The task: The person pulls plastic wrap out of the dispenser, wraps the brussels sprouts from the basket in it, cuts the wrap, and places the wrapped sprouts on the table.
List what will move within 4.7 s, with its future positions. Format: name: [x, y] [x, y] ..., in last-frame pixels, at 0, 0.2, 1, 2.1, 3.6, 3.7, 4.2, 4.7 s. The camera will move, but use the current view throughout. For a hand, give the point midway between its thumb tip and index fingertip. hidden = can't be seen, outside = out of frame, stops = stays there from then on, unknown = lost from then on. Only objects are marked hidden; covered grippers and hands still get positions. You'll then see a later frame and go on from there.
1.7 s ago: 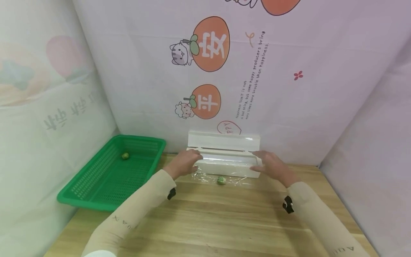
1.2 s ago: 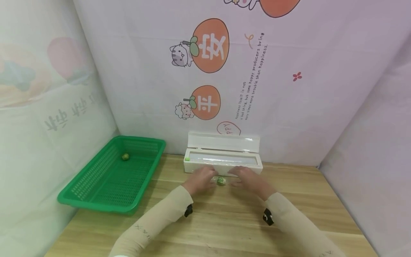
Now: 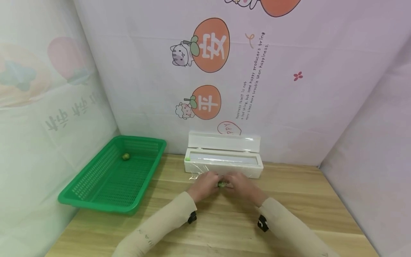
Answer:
green brussels sprout: [222, 185] [222, 185] [219, 202] [219, 194] [219, 183] [219, 183] [219, 180] [213, 184]
clear plastic wrap sheet: [218, 178] [222, 178] [218, 193] [219, 189] [219, 182] [219, 181] [224, 181] [222, 184]
left hand: [226, 184] [227, 185] [222, 204] [222, 191] [222, 184] [223, 183] [222, 183] [217, 186]
right hand: [225, 185] [227, 186] [224, 205] [223, 197] [219, 185] [220, 184] [235, 181] [245, 180]

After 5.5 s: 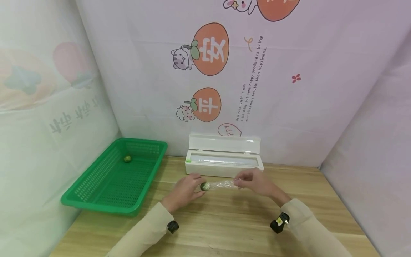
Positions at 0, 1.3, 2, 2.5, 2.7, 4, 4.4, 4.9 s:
green brussels sprout: [205, 186] [219, 192] [233, 190] [231, 190] [227, 190] [225, 195] [225, 197] [228, 189]
clear plastic wrap sheet: [220, 185] [224, 191] [234, 190] [233, 190] [228, 190] [218, 199] [219, 200] [224, 192]
left hand: [210, 188] [224, 194] [237, 192] [235, 193] [232, 192] [223, 202] [224, 202] [224, 192]
right hand: [238, 183] [235, 185] [219, 190] unknown

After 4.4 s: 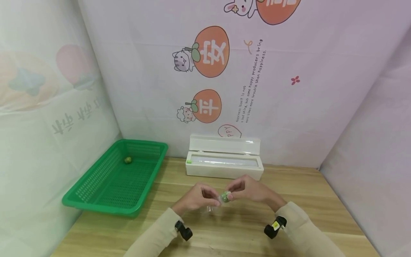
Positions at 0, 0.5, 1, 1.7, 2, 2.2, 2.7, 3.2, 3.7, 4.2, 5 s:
green brussels sprout: [226, 197] [228, 190] [226, 190] [223, 187] [223, 184] [225, 182] [225, 182] [214, 184] [214, 186] [215, 188] [221, 189]
clear plastic wrap sheet: [220, 201] [225, 192] [226, 190] [223, 188] [225, 184] [226, 185] [227, 187] [220, 186] [218, 185] [218, 188] [221, 189]
left hand: [225, 202] [224, 193] [229, 192] [229, 190] [228, 187] [228, 185] [228, 185] [218, 187] [216, 188] [217, 190] [224, 194]
right hand: [230, 196] [234, 189] [231, 189] [229, 186] [233, 179] [233, 179] [226, 186] [228, 187] [226, 184] [224, 189] [224, 194]

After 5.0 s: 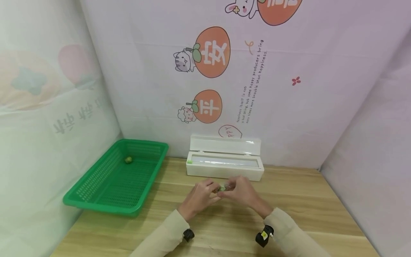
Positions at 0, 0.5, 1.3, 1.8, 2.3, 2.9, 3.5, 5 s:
green brussels sprout: [222, 189] [221, 191] [222, 188] [222, 190] [222, 188] [224, 189] [233, 191] [279, 200]
clear plastic wrap sheet: [222, 189] [221, 191] [222, 188] [222, 190] [222, 188] [224, 189] [233, 191] [279, 201]
left hand: [224, 194] [224, 192] [225, 188] [226, 189] [226, 188] [229, 192] [237, 193] [284, 204]
right hand: [225, 194] [224, 195] [228, 188] [228, 188] [227, 188] [230, 190] [238, 191] [285, 204]

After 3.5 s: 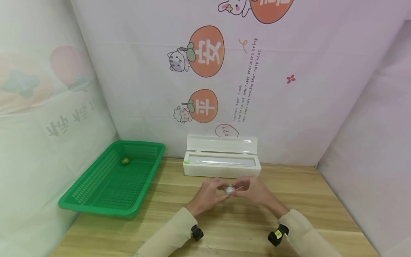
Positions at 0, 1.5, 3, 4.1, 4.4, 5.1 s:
green brussels sprout: [229, 190] [276, 198] [276, 203] stops
clear plastic wrap sheet: [229, 190] [276, 199] [276, 203] stops
left hand: [234, 192] [281, 202] [228, 182] [199, 164] stops
right hand: [235, 190] [282, 202] [278, 188] [252, 166] stops

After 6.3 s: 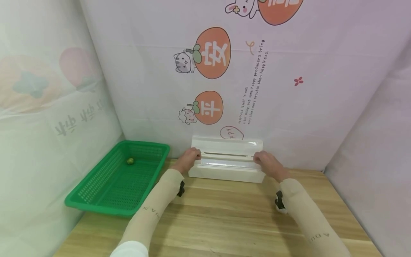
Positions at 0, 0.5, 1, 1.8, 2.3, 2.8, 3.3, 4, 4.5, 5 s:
clear plastic wrap sheet: [227, 159] [228, 158] [229, 157] [231, 155] [231, 155] [231, 170] [228, 196] [227, 195] stops
left hand: [204, 159] [204, 157] [204, 156] [202, 154] [201, 157] [198, 183] [200, 212] [200, 213] [196, 210] [198, 204]
right hand: [260, 162] [262, 159] [265, 159] [270, 153] [274, 152] [276, 179] [274, 215] [260, 219] [265, 217] [264, 216]

